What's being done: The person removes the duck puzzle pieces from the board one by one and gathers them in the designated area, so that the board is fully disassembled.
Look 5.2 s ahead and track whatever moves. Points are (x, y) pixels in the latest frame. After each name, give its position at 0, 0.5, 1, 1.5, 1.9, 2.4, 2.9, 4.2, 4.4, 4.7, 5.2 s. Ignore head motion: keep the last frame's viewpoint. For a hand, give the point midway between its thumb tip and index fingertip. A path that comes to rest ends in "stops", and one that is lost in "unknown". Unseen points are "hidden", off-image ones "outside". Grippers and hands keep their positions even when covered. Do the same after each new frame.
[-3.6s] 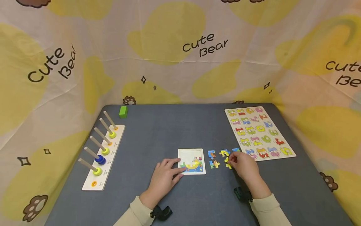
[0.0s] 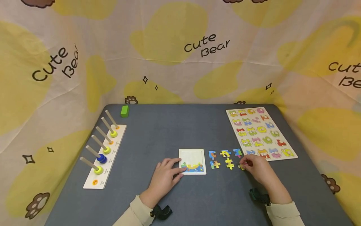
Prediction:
green and blue corner jigsaw piece: (184, 167) (184, 167) (184, 167) (184, 167) (184, 167) (184, 167) (184, 168) (210, 169) (218, 177) stops
right hand: (239, 168) (240, 170) (240, 168) (239, 168) (210, 167) (180, 167) (181, 168) (209, 167) (215, 174) (216, 177) (213, 176)

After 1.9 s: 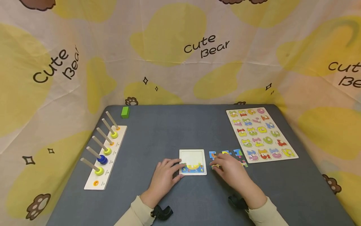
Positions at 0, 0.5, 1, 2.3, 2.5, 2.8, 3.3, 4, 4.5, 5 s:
green and blue corner jigsaw piece: (185, 168) (184, 168) (184, 168) (210, 170) (218, 177) stops
right hand: (210, 168) (180, 167) (182, 168) (209, 168) (216, 175) (217, 178) (214, 176) (186, 171) (187, 170) (190, 166)

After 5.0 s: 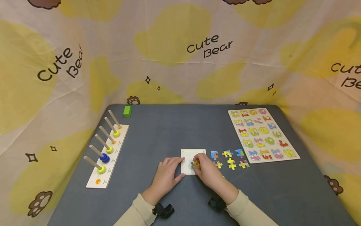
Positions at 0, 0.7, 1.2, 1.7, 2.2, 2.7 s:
yellow and blue edge jigsaw piece: (196, 164) (225, 171) (235, 179) (235, 178) (237, 177) (239, 176)
right hand: (192, 166) (223, 169) (230, 178) (234, 176) (200, 166) (199, 172)

